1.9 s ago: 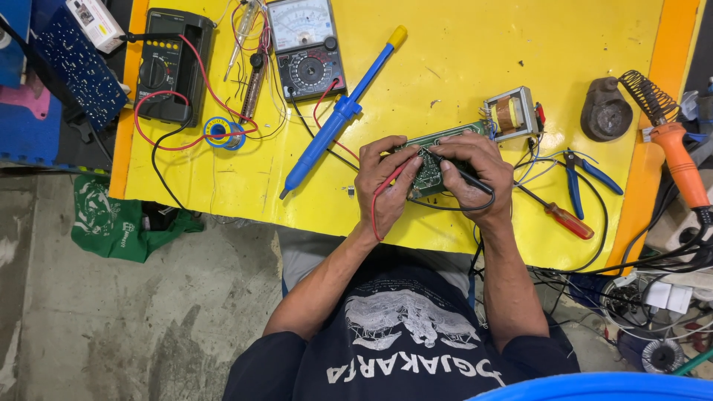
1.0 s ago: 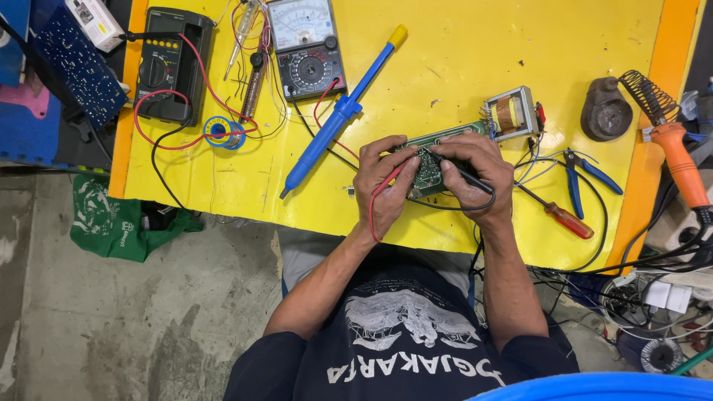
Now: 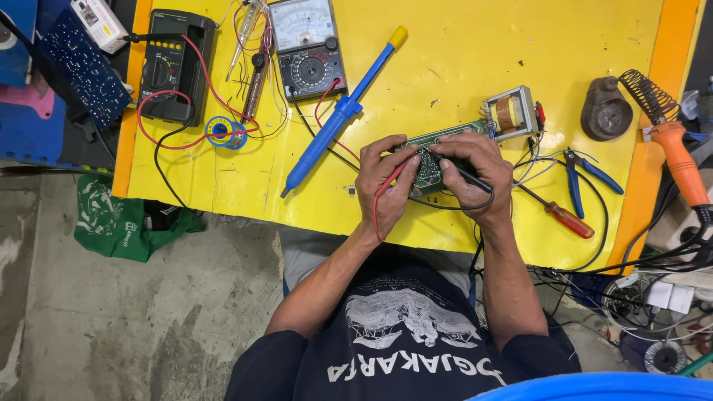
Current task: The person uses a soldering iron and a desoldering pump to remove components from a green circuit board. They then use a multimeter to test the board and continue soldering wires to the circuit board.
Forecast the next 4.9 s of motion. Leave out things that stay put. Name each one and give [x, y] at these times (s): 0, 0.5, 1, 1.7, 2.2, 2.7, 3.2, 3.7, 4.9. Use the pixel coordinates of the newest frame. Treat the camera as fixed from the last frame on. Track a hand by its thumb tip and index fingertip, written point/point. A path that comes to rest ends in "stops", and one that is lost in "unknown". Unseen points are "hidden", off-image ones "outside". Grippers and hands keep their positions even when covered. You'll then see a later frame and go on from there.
green circuit board: [437, 159] [443, 160] [453, 166] [460, 176] [456, 179] [464, 179] stops
red multimeter probe: [398, 172] [349, 205] hidden hidden [378, 165] stops
black multimeter probe: [465, 176] [377, 206] [295, 38] [310, 65] stops
thin solder wire: hidden hidden hidden hidden hidden hidden [227, 173] [248, 195] [324, 222]
left hand: [416, 160]/[416, 146] [371, 190]/[377, 159] [276, 85]/[275, 88] [353, 177]/[354, 126] [267, 132]/[267, 119] [244, 141]/[188, 129] [240, 182]/[200, 180] [267, 221]/[268, 204] [248, 221]/[197, 209]
right hand: [440, 157]/[439, 150] [402, 214]/[427, 154] [462, 202]/[451, 129] [431, 230]/[504, 157] [443, 232]/[492, 152] [461, 260]/[488, 223] [346, 288]/[343, 275] [327, 278]/[321, 266] [416, 244]/[412, 230]

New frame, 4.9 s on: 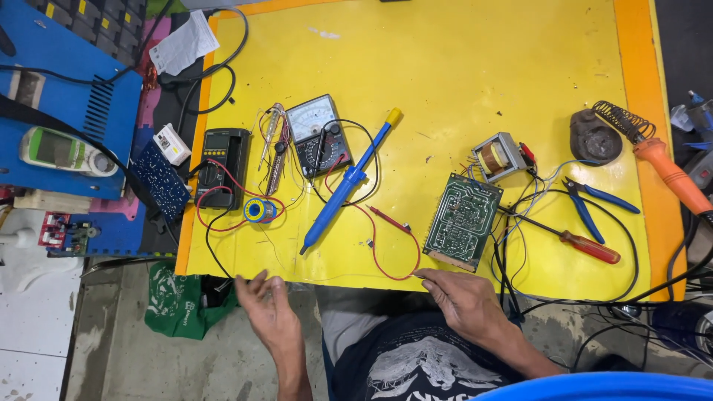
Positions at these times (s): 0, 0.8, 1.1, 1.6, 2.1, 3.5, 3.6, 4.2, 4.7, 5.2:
orange soldering iron: [664, 167] [664, 167] [664, 167] [664, 167] [664, 167] [546, 255] [506, 261] [552, 262] [552, 267] [548, 267]
thin solder wire: [340, 275] [305, 283] [311, 269] [319, 259] [314, 259] [347, 259] [345, 259] [331, 261] stops
left hand: [277, 281]/[237, 276] [393, 268]/[393, 261] [406, 249]/[408, 246] [421, 247]/[424, 245] [425, 248]/[426, 246] [452, 273]/[452, 268] [456, 276]/[455, 273] [428, 249]/[425, 244] stops
right hand: [426, 287]/[419, 273] [483, 244]/[499, 234] [461, 242]/[492, 208] [468, 238]/[484, 199] [470, 233]/[480, 192] [530, 272]/[552, 260] [483, 282]/[504, 266] [549, 265]/[545, 249] [547, 257]/[543, 256] [548, 261]/[549, 258]

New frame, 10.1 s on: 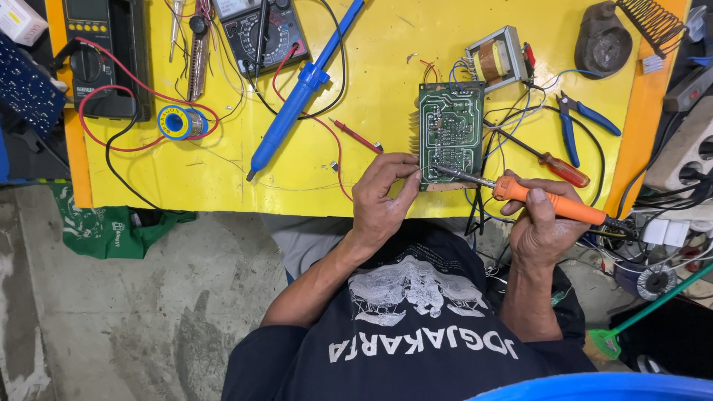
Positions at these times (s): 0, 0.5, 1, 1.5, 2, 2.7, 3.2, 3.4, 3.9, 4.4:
orange soldering iron: [528, 196] [529, 196] [530, 205] [472, 208] [490, 205] [534, 213] [526, 208] [525, 208] [524, 207] [531, 211]
left hand: [418, 175]/[418, 171] [422, 174]/[421, 170] [433, 206]/[433, 202] [441, 218]/[442, 214] [410, 191]/[411, 192] [407, 185]/[401, 189] [409, 184]/[408, 185] stops
right hand: [535, 190]/[533, 188] [537, 188]/[534, 185] [514, 217]/[532, 195] [450, 215]/[466, 201] [471, 211]/[488, 196] [536, 207]/[536, 204] [525, 203]/[524, 199] [524, 203]/[523, 199] [522, 202]/[522, 200] [532, 206]/[532, 204]

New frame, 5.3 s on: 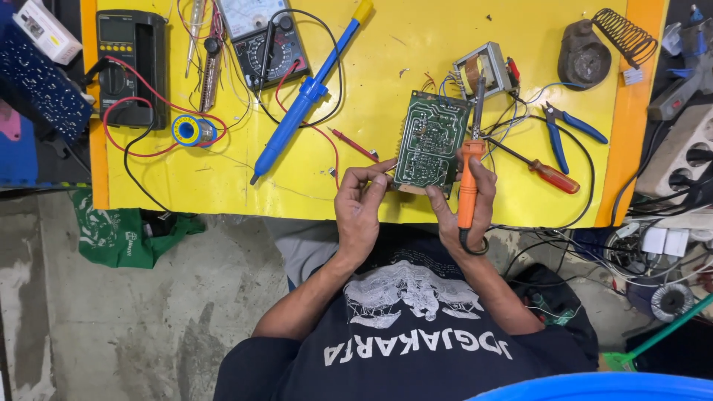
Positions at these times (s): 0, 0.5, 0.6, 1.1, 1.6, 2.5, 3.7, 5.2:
orange soldering iron: [470, 169] [461, 171] [463, 172] [477, 175] [492, 172] [515, 212] [503, 209] [506, 208]
left hand: [383, 177]/[386, 178] [369, 173]/[372, 173] [372, 176]/[373, 176] [385, 186]/[386, 187] stops
right hand: [430, 187]/[475, 160] [422, 185]/[465, 162] [429, 184]/[469, 162] [442, 185]/[485, 165] [443, 183]/[501, 164] [526, 200]/[518, 201] [512, 199]/[505, 203] [514, 199]/[504, 201]

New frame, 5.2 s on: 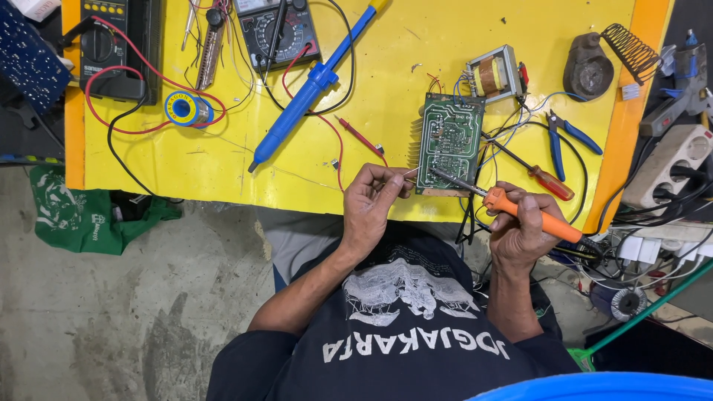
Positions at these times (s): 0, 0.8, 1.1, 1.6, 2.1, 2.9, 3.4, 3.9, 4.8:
orange soldering iron: [516, 208] [519, 212] [517, 212] [516, 210] [535, 214] [525, 203] [523, 210] [518, 210] [598, 200]
left hand: [399, 179]/[397, 183] [400, 179]/[399, 181] [399, 179]/[398, 182] [400, 179]/[400, 182] [401, 180]/[398, 181] [436, 193]/[418, 173] [431, 195]/[418, 172] [428, 195]/[416, 171] [434, 197]/[424, 172]
right hand: [525, 200]/[513, 201] [528, 202]/[516, 204] [526, 202]/[514, 203] [525, 201]/[513, 204] [551, 206]/[536, 208] [520, 212]/[528, 197] [520, 207]/[519, 204] [515, 207]/[512, 205] [612, 196]/[605, 194]

